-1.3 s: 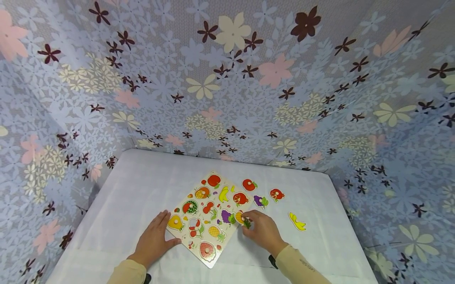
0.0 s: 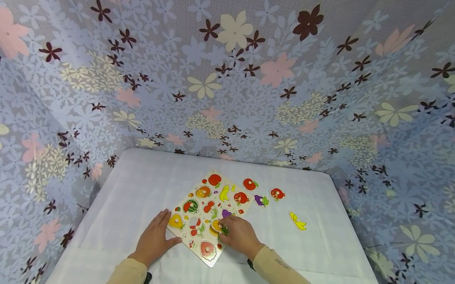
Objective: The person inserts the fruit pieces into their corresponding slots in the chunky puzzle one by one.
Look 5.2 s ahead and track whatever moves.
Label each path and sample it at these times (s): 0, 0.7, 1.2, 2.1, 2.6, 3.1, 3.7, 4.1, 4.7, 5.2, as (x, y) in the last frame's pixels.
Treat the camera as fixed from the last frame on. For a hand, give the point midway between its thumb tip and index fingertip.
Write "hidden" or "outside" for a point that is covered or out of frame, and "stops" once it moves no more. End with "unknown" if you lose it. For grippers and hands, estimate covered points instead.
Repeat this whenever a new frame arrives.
right hand: (225, 228) (223, 231) (222, 232) (223, 232) (224, 232) (232, 226) (255, 213) (267, 205) (271, 202) (268, 201)

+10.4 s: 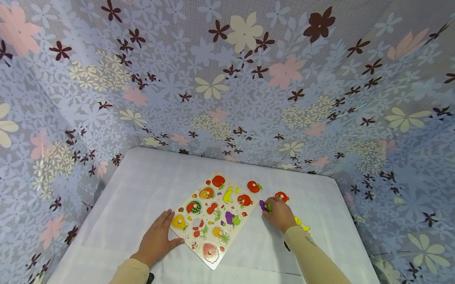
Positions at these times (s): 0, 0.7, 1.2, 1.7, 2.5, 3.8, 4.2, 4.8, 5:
purple eggplant puzzle piece: (265, 206) (265, 207) (262, 208) (245, 211) (234, 216) stops
right hand: (268, 208) (269, 208) (264, 209) (249, 213) (239, 218) stops

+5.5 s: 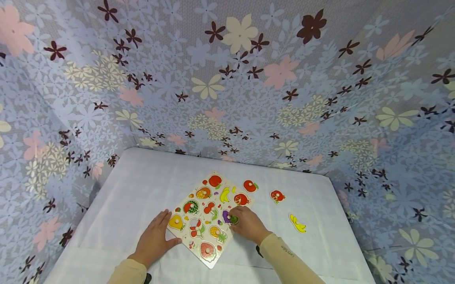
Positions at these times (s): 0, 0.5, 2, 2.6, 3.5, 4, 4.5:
right hand: (235, 220) (235, 221) (272, 220) (298, 222) stops

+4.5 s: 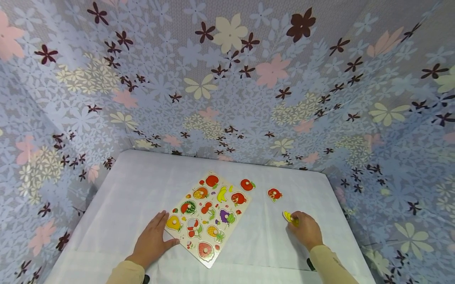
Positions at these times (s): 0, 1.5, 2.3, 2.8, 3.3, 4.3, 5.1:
yellow banana puzzle piece: (290, 219) (289, 219) (289, 218) (286, 215) (260, 204) (225, 194) (222, 194)
right hand: (295, 220) (293, 221) (293, 220) (289, 217) (264, 206) (231, 197) (229, 197)

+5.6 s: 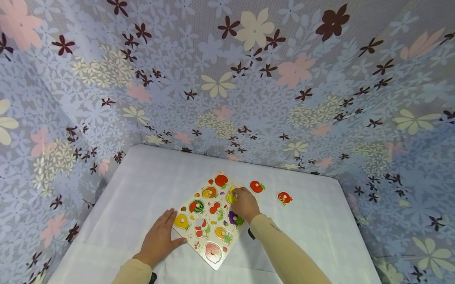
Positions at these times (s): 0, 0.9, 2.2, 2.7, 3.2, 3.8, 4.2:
right hand: (238, 198) (235, 197) (280, 198) (291, 199) stops

